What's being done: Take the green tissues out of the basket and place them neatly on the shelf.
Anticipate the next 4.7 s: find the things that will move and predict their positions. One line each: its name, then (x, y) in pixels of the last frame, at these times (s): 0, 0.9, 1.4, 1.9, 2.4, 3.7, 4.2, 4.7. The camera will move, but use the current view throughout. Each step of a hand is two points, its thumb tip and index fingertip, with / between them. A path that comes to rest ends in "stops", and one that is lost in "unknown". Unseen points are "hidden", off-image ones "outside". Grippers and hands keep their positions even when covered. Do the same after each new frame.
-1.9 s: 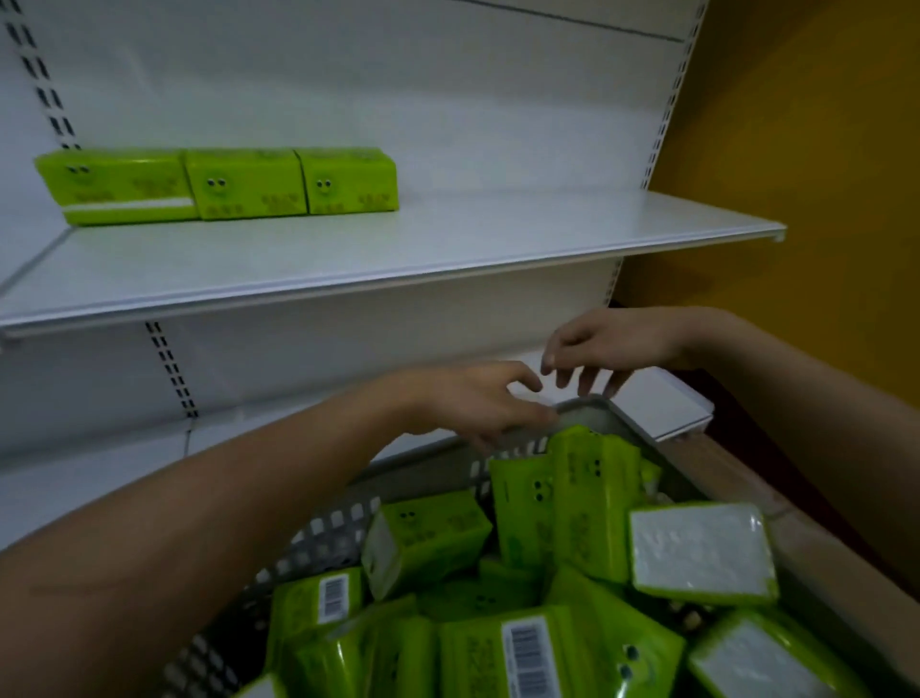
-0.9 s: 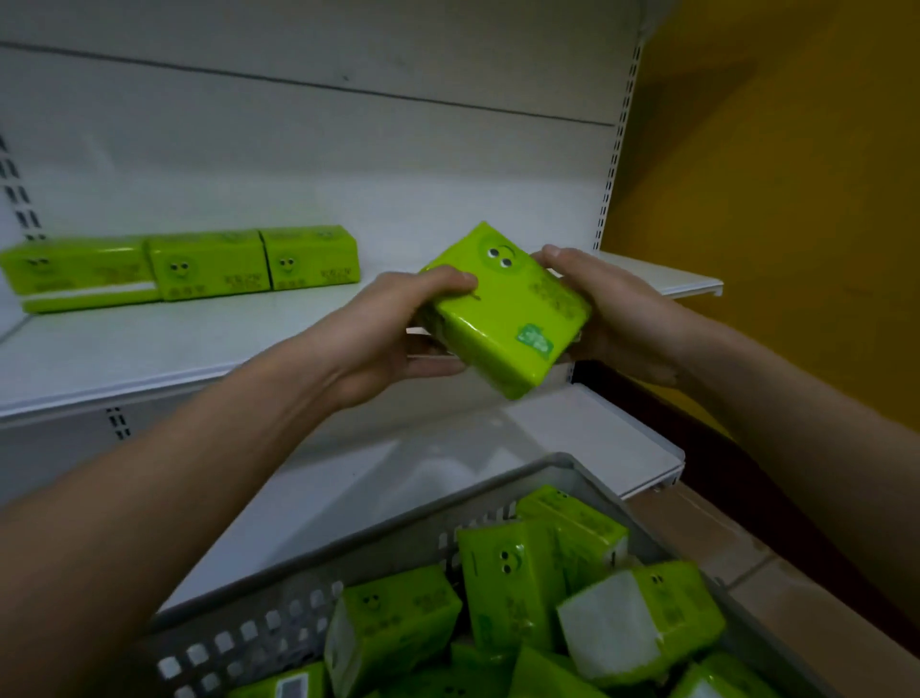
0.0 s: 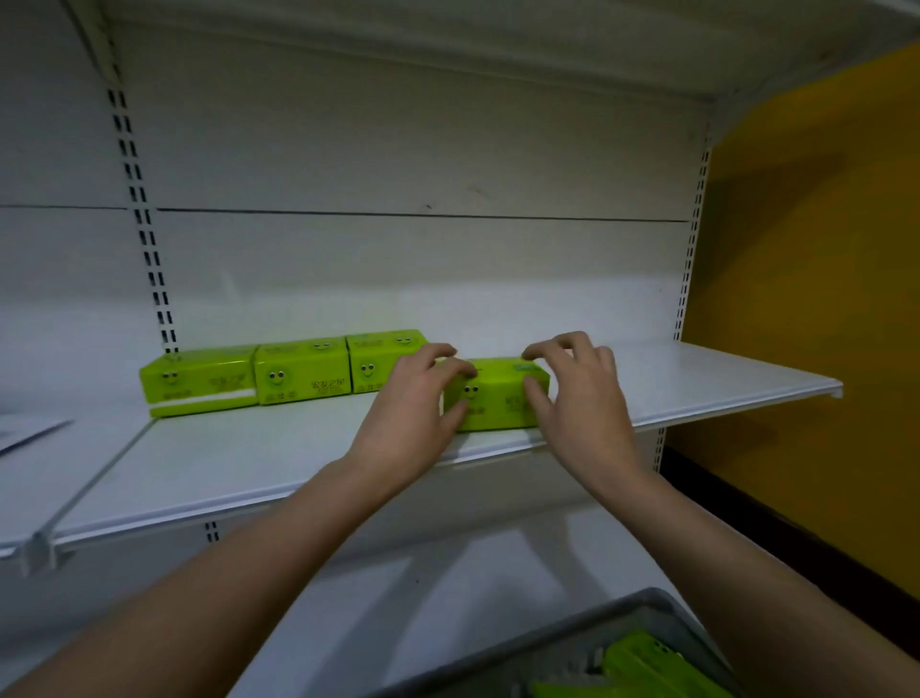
green tissue pack: (496, 394) (455, 352) (465, 356) stops
green tissue pack: outside outside outside outside outside (517, 462) (592, 369) (571, 359)
left hand: (465, 402)/(474, 371) (437, 383)/(449, 335) (513, 566)/(538, 574) outside outside (490, 417)/(483, 417) (564, 362)/(562, 343) (557, 396)/(555, 345)
right hand: (529, 375)/(525, 354) (472, 362)/(469, 349) (515, 450)/(506, 478) outside outside (540, 382)/(529, 360) (604, 352)/(629, 341) (587, 372)/(582, 339)

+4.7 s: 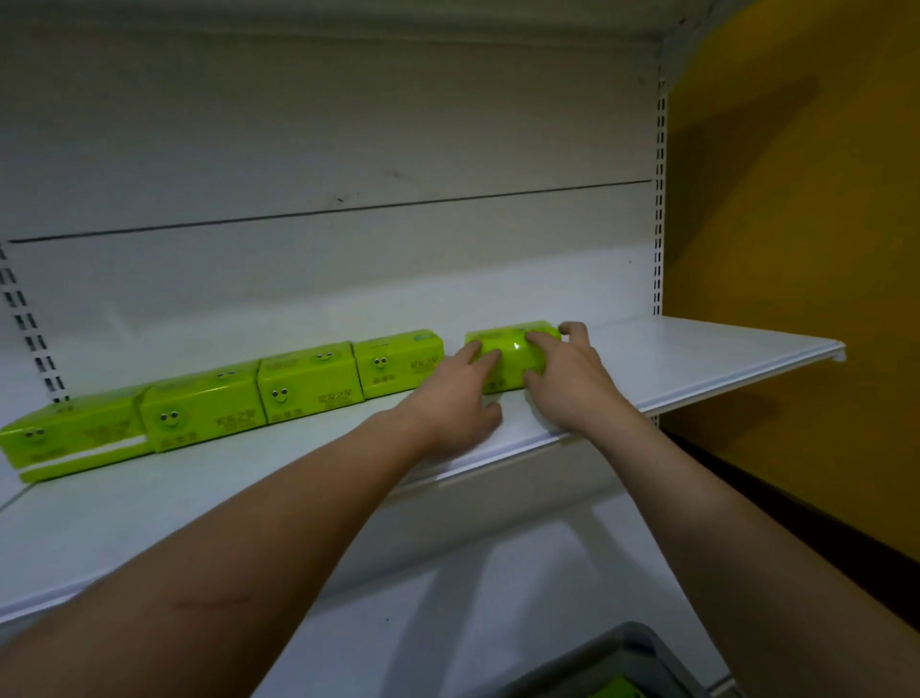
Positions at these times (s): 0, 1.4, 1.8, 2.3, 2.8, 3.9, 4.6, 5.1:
green tissue pack: (513, 355) (478, 348) stops
green tissue pack: outside outside outside outside (546, 520) (584, 366) (560, 326) (553, 329)
left hand: (500, 401)/(495, 341) outside outside outside (489, 603)/(471, 485) (574, 397)/(582, 364) (588, 362)/(589, 328) (543, 361)/(540, 325)
right hand: (532, 369)/(527, 330) (528, 640)/(542, 662) outside outside (561, 438)/(555, 453) (592, 368)/(587, 338) (593, 339)/(586, 318) (564, 338)/(554, 327)

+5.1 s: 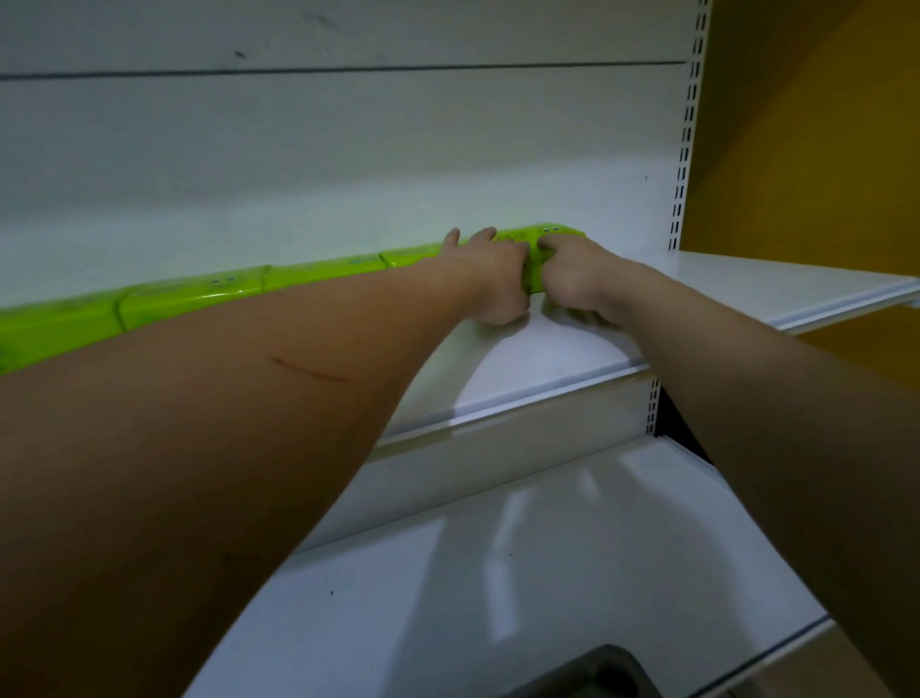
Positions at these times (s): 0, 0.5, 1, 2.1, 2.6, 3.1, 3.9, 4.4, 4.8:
left hand: (521, 296)/(522, 249) (367, 487)/(408, 496) unknown
right hand: (551, 266)/(540, 253) (443, 347)/(394, 348) unknown

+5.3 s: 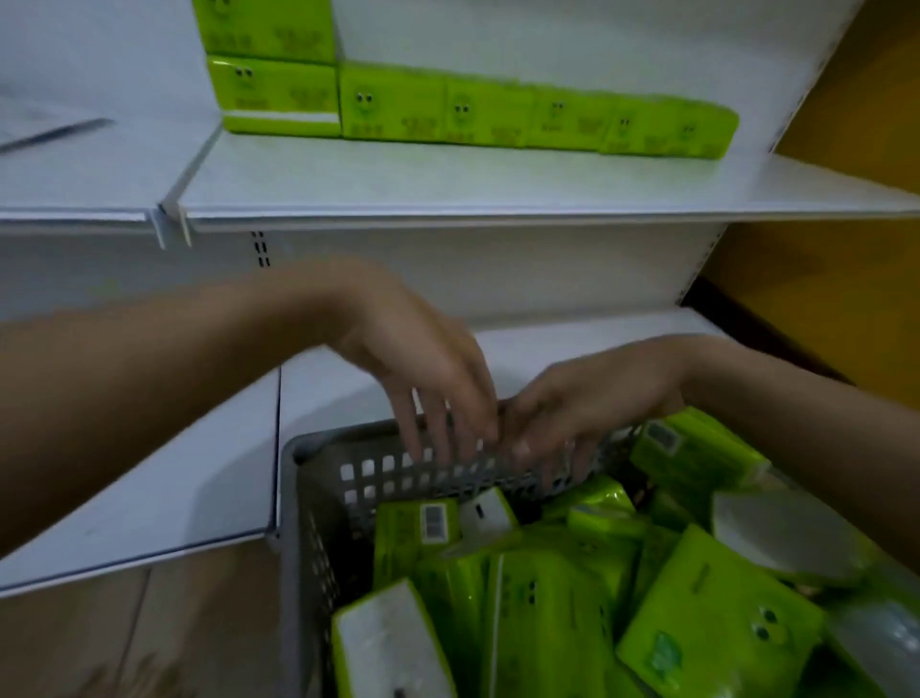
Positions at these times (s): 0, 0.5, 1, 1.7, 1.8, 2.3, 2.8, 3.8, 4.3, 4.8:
green tissue pack: (546, 626) (550, 686) (605, 440) (619, 156) (620, 133) outside (387, 21) (392, 31) stops
green tissue pack: (697, 458) (697, 458) (697, 458) (697, 458) (697, 458) hidden hidden (700, 454) (707, 427) (734, 223)
left hand: (495, 445)/(484, 464) (569, 607)/(525, 602) (612, 391)/(598, 391) (583, 85)/(570, 146) (593, 45)/(558, 76) (407, 43)/outside (380, 62)/(350, 7) (696, 460)/(699, 475) (724, 381)/(715, 409) (743, 183)/(751, 208)
right hand: (522, 466)/(507, 471) (572, 642)/(543, 596) (629, 346)/(599, 339) (652, 178)/(679, 108) (645, 128)/(680, 69) outside (427, 34)/outside (709, 427)/(723, 428) (724, 363)/(709, 387) (811, 188)/(778, 208)

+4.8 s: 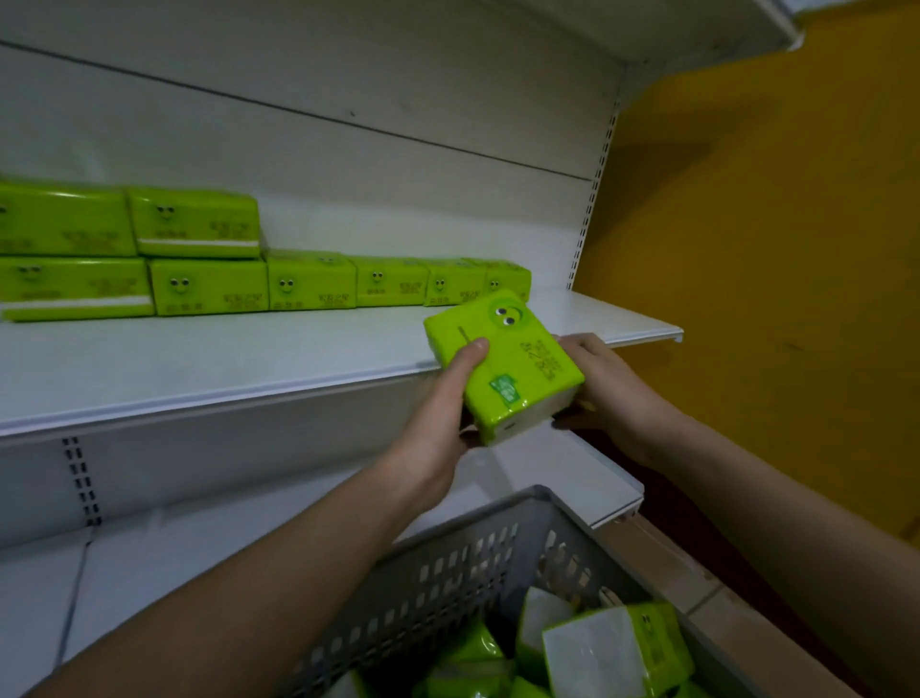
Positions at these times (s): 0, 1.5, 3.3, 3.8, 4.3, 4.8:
green tissue pack: (503, 364) (335, 215) (308, 232) stops
green tissue pack: (615, 652) hidden (617, 657) (562, 495) (489, 336) (475, 297)
left hand: (488, 342)/(506, 356) (306, 242)/(303, 204) (590, 686)/(595, 651) (555, 521)/(530, 448) (466, 347)/(471, 288) (462, 327)/(451, 265)
right hand: (541, 339)/(532, 350) (337, 200)/(376, 196) unknown

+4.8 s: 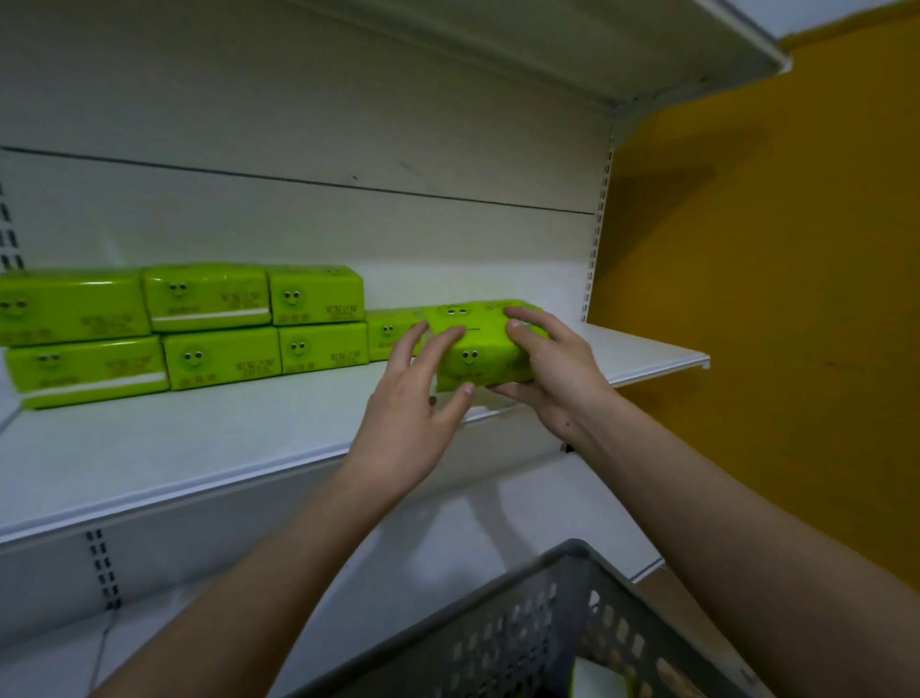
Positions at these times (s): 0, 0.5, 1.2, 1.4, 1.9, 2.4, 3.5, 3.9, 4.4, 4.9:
green tissue pack: (486, 348) (428, 285) (417, 299) (412, 289) stops
green tissue pack: outside outside outside outside outside outside (522, 379) (536, 298) (476, 289) (498, 295)
left hand: (474, 382)/(458, 319) (418, 335)/(409, 268) (433, 331)/(423, 291) (470, 403)/(481, 389) outside outside (479, 355)/(454, 317) (518, 286)/(505, 254) (441, 302)/(459, 265) (477, 310)/(510, 280)
right hand: (503, 321)/(497, 308) (420, 272)/(439, 254) (464, 297)/(458, 279) (468, 298)/(459, 294) outside outside (527, 424)/(536, 351) (512, 316)/(546, 288) (471, 285)/(478, 266) (520, 294)/(514, 268)

